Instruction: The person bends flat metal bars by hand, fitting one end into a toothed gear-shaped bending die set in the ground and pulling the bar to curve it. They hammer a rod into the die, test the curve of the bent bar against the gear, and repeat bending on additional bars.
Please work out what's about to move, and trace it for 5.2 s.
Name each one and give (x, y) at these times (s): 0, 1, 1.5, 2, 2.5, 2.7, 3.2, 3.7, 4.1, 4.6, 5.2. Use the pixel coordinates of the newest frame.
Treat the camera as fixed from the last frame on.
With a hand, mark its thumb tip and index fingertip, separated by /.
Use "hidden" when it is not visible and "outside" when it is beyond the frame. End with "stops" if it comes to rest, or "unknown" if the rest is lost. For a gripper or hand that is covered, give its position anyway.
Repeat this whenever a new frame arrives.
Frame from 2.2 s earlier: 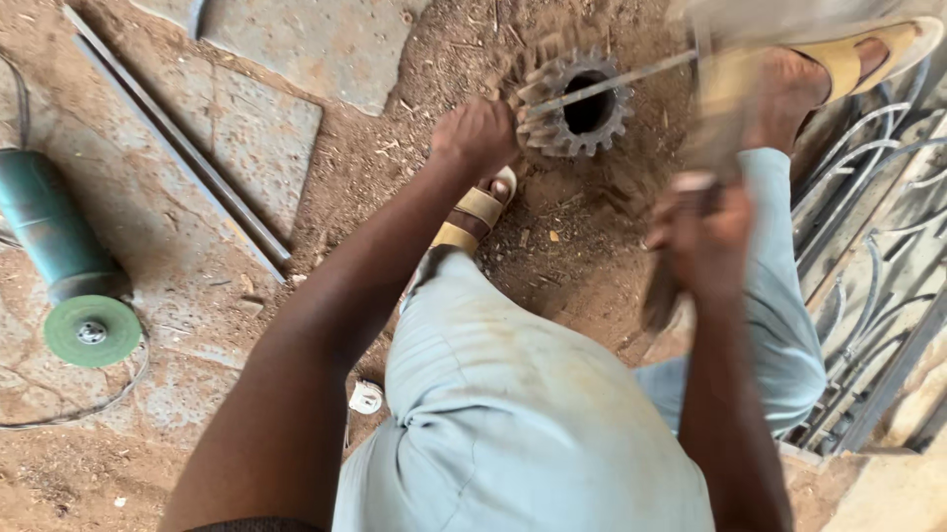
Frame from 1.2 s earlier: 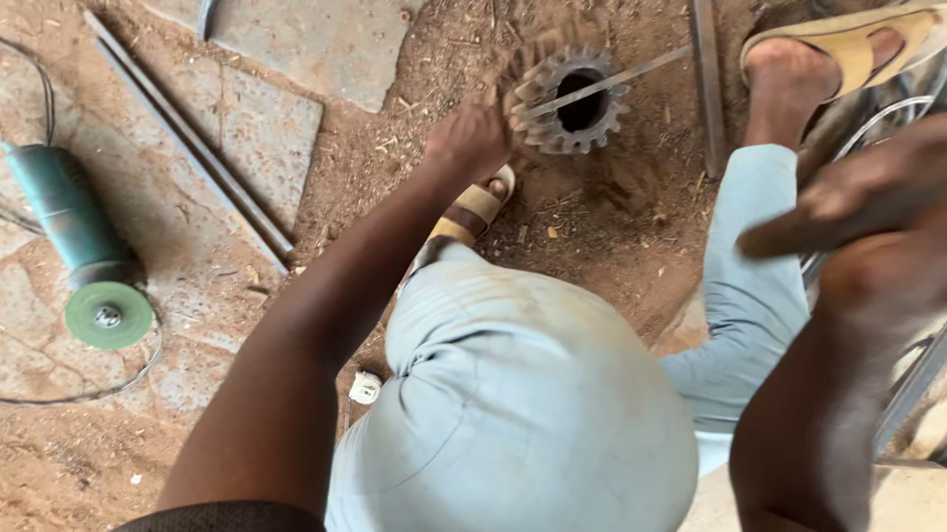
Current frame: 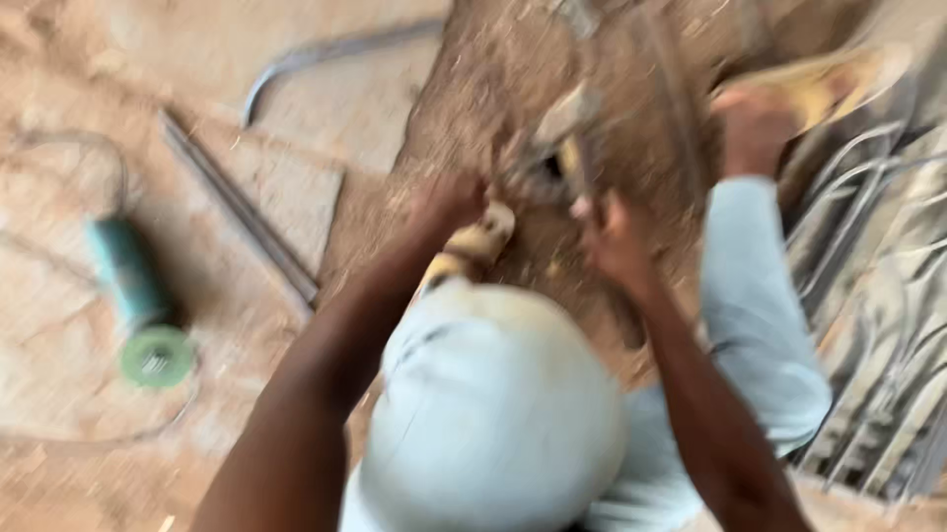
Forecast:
wooden-handled hammer: (583, 185) (803, 158) (586, 200) (856, 199) (827, 204) (889, 205) (795, 196) (628, 209) (887, 203) (838, 182) (686, 189)
curved square metal bar: (525, 160) (552, 160) (536, 173) (560, 162) (557, 160) (556, 162) (545, 163) (527, 175) (528, 163) (526, 165) (525, 171)
left hand: (480, 206)/(468, 203) (472, 201)/(460, 201) (490, 216)/(478, 208) (481, 194)/(472, 197) (476, 196)/(465, 197) (473, 191)/(461, 197) (458, 200)/(446, 206) (468, 205)/(452, 201) (450, 192)/(438, 194) (438, 193)/(432, 199) (438, 203)/(433, 206)
right hand: (566, 211)/(579, 213) (798, 157)/(825, 100) (574, 222)/(586, 216) (767, 183)/(764, 164) (838, 229)/(808, 233) (859, 207)/(826, 185) (784, 216)/(775, 202) (619, 225)/(622, 235) (779, 216)/(795, 161) (817, 186)/(790, 182) (673, 205)/(676, 201)

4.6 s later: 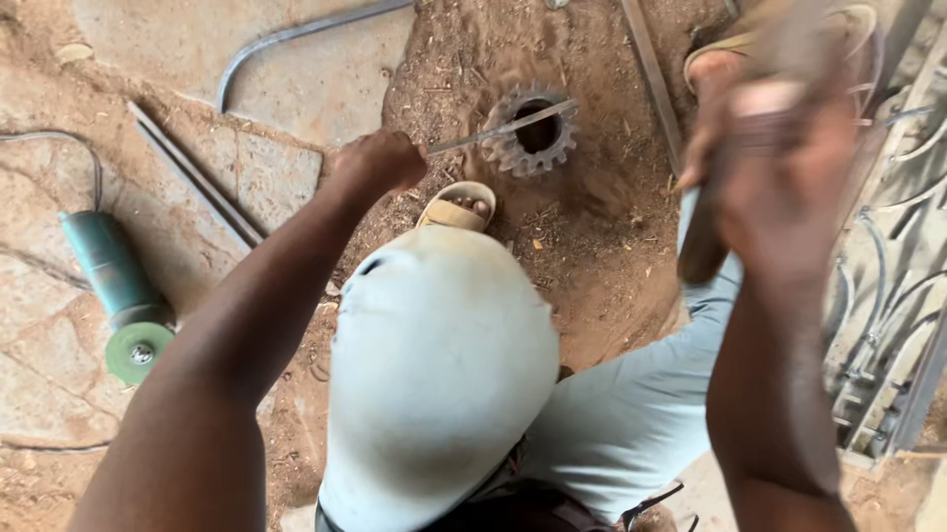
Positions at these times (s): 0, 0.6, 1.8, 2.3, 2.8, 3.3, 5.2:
wooden-handled hammer: (762, 111) (639, 137) (567, 165) (822, 126) (781, 121) (585, 166) (579, 179)
curved square metal bar: (496, 132) (495, 138) (481, 152) (503, 145) (490, 149) (497, 148) (490, 147)
left hand: (412, 162)/(407, 170) (412, 172)/(409, 177) (426, 175)/(421, 174) (429, 177)/(420, 180) (411, 183)/(411, 178) (422, 172)/(417, 170) (414, 174)/(406, 171)
right hand: (742, 114)/(724, 117) (627, 152)/(631, 151) (551, 194)/(569, 196) (686, 132)/(724, 107) (769, 127)/(754, 118) (579, 184)/(595, 171) (581, 180)/(592, 177)

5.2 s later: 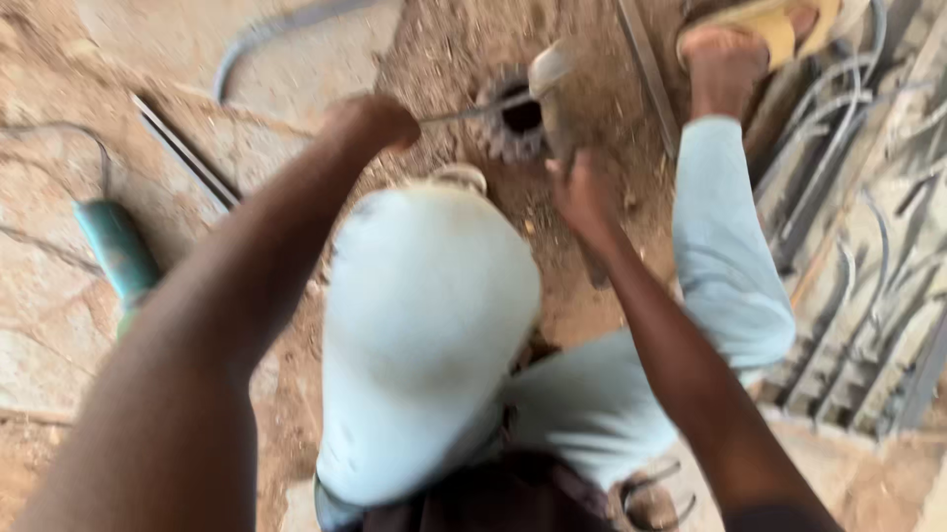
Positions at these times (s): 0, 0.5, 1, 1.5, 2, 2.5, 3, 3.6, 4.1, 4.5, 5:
wooden-handled hammer: (562, 140) (594, 212) (632, 168) (565, 133) (809, 71) (725, 129) (576, 145) (563, 174) (600, 215) (603, 207) (565, 256)
curved square metal bar: (473, 112) (502, 127) (526, 117) (524, 107) (523, 113) (509, 123) hidden hidden (493, 49) outside outside
left hand: (398, 141)/(391, 140) (443, 170)/(431, 192) (455, 157)/(443, 170) (467, 150)/(460, 163) (449, 161)/(427, 164) (429, 158)/(418, 163) (421, 156)/(420, 151) (429, 139)/(415, 147) (430, 96)/(436, 158) (469, 100)/(462, 122) (414, 130)/(400, 92)
right hand: (563, 140)/(577, 139) (596, 202)/(579, 217) (639, 193)/(617, 205) (559, 156)/(573, 158) (678, 127)/(744, 68) (688, 113)/(680, 113) (562, 164)/(582, 137) (552, 189)/(562, 195) (599, 208)/(588, 220) (583, 200)/(604, 192) (388, 24)/(382, 12)

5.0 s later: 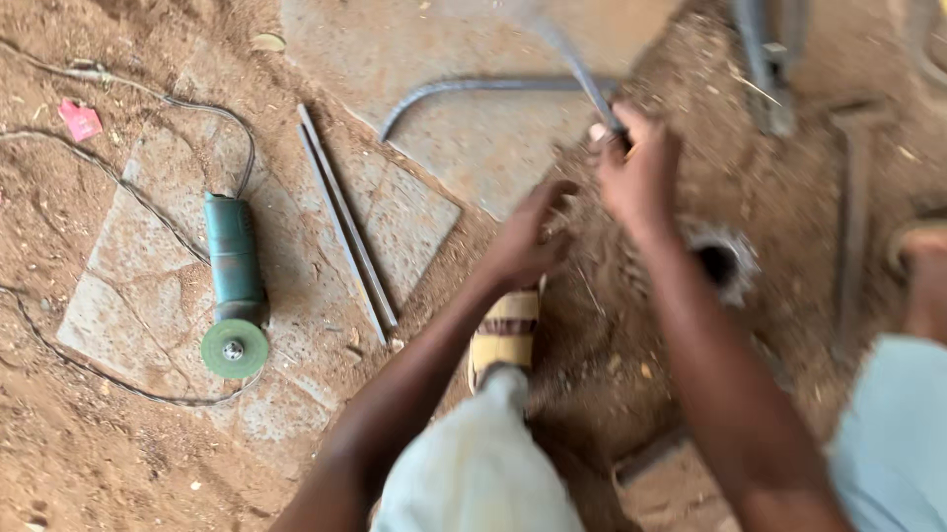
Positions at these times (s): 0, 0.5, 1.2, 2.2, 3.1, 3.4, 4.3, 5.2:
curved square metal bar: (580, 71) (481, 85) (485, 98) (485, 100) (503, 102) (514, 101) (510, 101) (495, 100)
curved square metal bar: (496, 84) (496, 84) (483, 97) (484, 100) (505, 100) (514, 101) (510, 102) (495, 102)
left hand: (569, 232)/(570, 189) (395, 133)/(372, 106) (396, 136)/(390, 123) (393, 148)/(380, 133) (384, 151)/(377, 140) (413, 115)/(411, 104) (414, 99)/(419, 101) (382, 117)/(399, 109)
right hand: (594, 128)/(592, 114) (513, 91)/(505, 75) (511, 97)/(509, 90) (521, 97)/(513, 91) (544, 102)/(547, 94) (605, 111)/(606, 96) (611, 107)/(614, 101) (611, 107)/(621, 106)

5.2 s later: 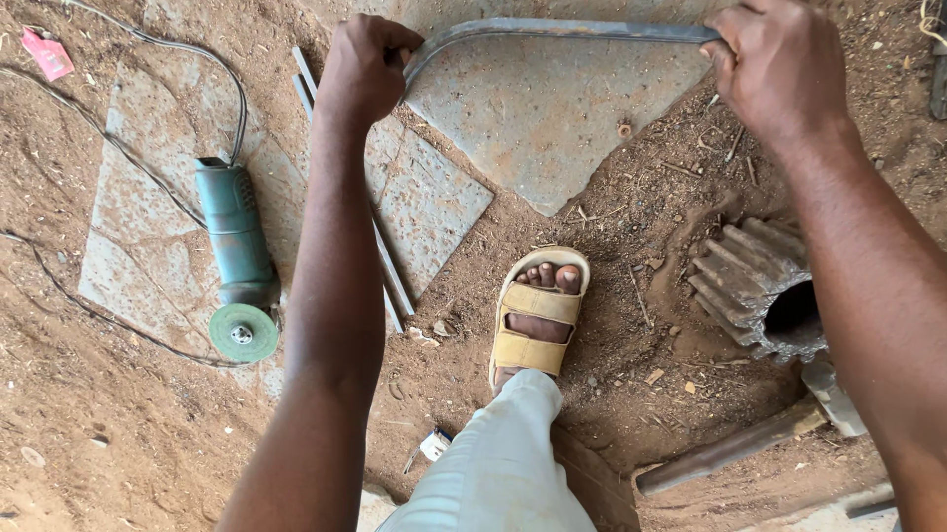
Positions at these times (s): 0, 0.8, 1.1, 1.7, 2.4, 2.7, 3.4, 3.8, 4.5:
curved square metal bar: (550, 27) (554, 26) (563, 27) (562, 28) (555, 26) (547, 25) (532, 19) (545, 18) (552, 20)
curved square metal bar: (550, 34) (554, 32) (563, 33) (562, 34) (555, 32) (547, 30) (533, 24) (546, 23) (554, 26)
left hand: (402, 46)/(424, 35) (472, 39)/(477, 8) (508, 28)/(504, 21) (502, 35)/(497, 13) (366, 81)/(356, 57) (399, 130)/(361, 102) (464, 158)/(411, 129) (470, 156)/(416, 128) (475, 156)/(421, 126)
right hand: (712, 42)/(727, 40) (715, 42)/(726, 31) (708, 43)/(726, 30) (707, 49)/(723, 29) (709, 48)/(725, 24) (641, 47)/(659, 11) (534, 23)/(537, 9) (499, 33)/(498, 10) (487, 30)/(483, 9)

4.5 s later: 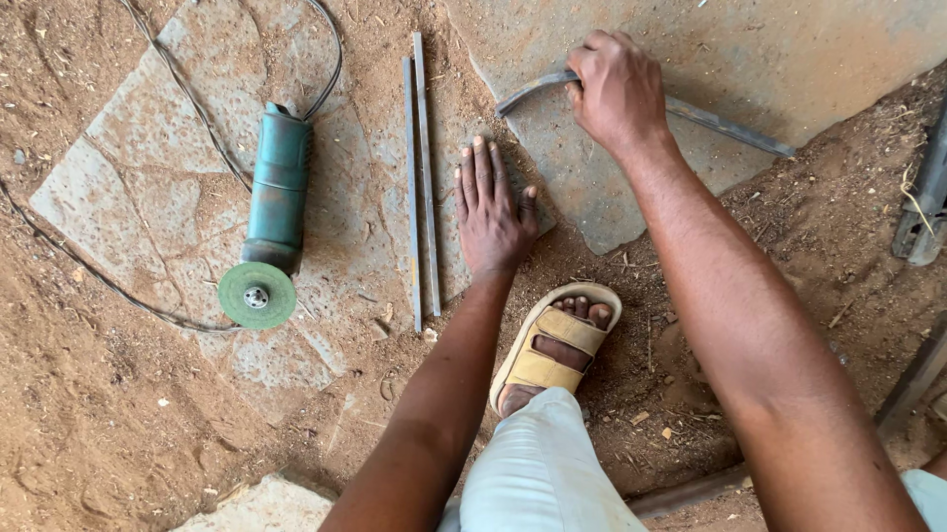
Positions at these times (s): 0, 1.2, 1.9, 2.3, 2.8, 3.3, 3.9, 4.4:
curved square metal bar: (629, 92) (643, 97) (649, 100) (647, 102) (640, 102) (630, 98) stops
curved square metal bar: (629, 96) (643, 103) (649, 106) (646, 106) (639, 106) (629, 102) stops
right hand: (569, 79)/(573, 62) (554, 88)/(557, 67) (562, 85)/(563, 64) (562, 73)/(562, 70) (704, 141)/(726, 124) (756, 150)/(759, 143) (766, 139)/(766, 135) (771, 147)/(775, 136)

